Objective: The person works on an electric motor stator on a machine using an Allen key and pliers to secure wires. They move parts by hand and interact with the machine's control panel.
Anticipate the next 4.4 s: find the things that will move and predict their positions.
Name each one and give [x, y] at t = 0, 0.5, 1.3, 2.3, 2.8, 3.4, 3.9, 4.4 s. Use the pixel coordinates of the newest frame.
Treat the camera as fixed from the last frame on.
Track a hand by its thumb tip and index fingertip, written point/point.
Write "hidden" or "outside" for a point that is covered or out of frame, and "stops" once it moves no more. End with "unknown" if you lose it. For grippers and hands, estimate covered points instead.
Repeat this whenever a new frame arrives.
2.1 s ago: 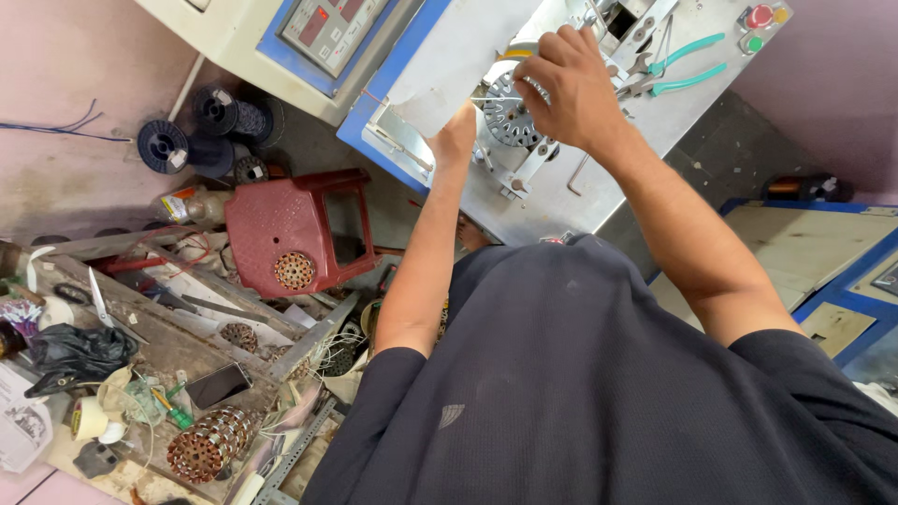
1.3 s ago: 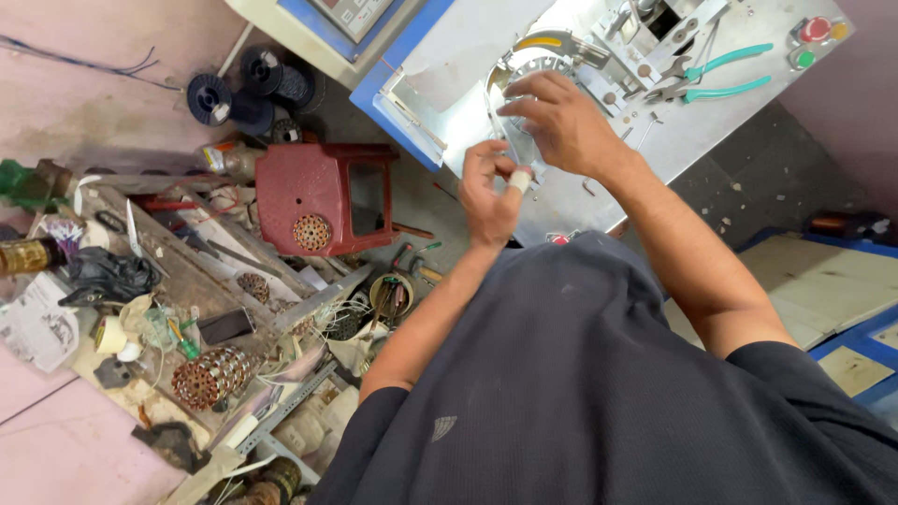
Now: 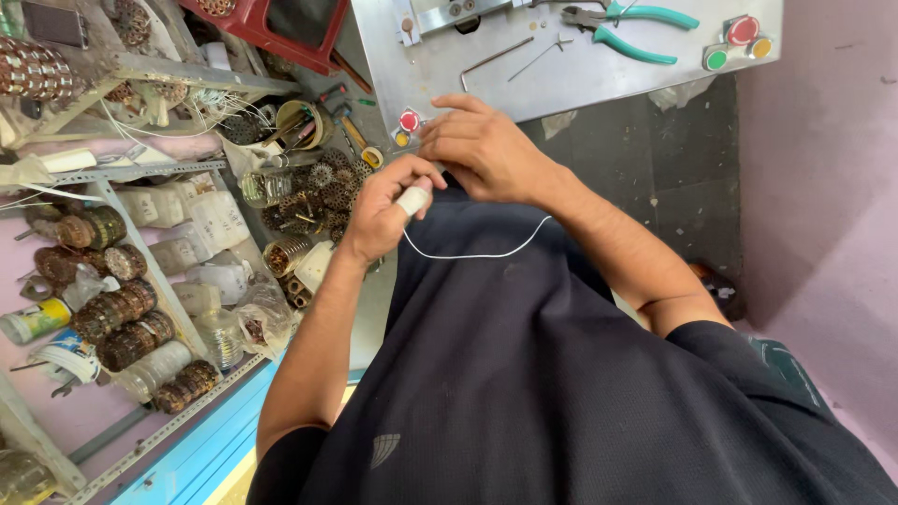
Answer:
white wire: [470, 257] [447, 240] [371, 231] [320, 178] hidden hidden hidden hidden
left hand: [425, 186]/[436, 188] [438, 196]/[426, 198] [391, 222]/[372, 232] [315, 121]/[302, 143] unknown
right hand: [445, 167]/[423, 157] [457, 208]/[449, 190] [414, 235]/[407, 220] [337, 67]/[323, 75] [365, 41]/[358, 42] [341, 84]/[329, 83] [341, 117]/[329, 103] outside

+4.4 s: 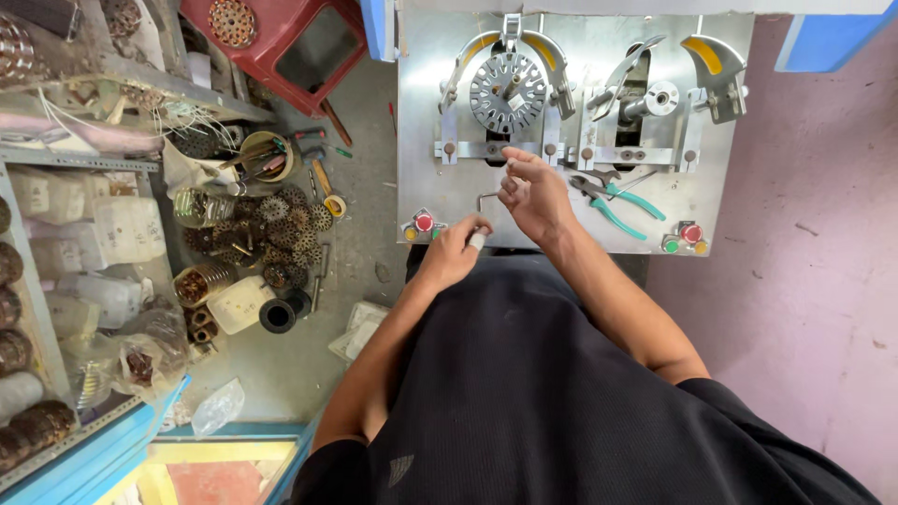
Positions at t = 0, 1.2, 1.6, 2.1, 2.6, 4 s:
left hand: [477, 233]/[482, 227] [432, 235]/[429, 219] [432, 235]/[428, 217] [430, 229]/[425, 217] [429, 227]/[425, 214] [505, 218]/[507, 202]
right hand: [509, 162]/[505, 150] [503, 212]/[497, 210] [509, 215]/[504, 214] [504, 212]/[498, 213] [513, 209]/[508, 209] [529, 226]/[526, 222]

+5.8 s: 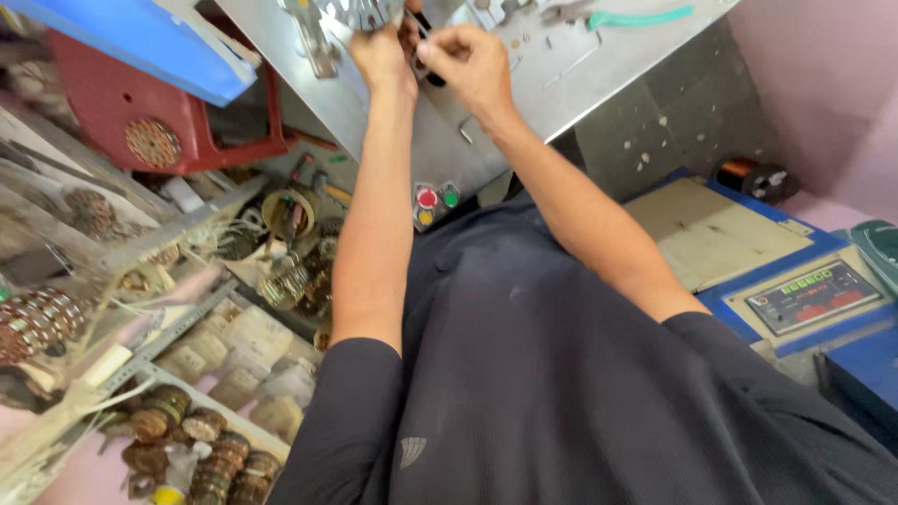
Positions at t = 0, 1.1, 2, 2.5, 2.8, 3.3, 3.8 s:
small Allen key: [418, 34] outside outside outside outside outside hidden
right hand: [413, 33]/[417, 30] outside outside outside outside outside/[408, 5] outside

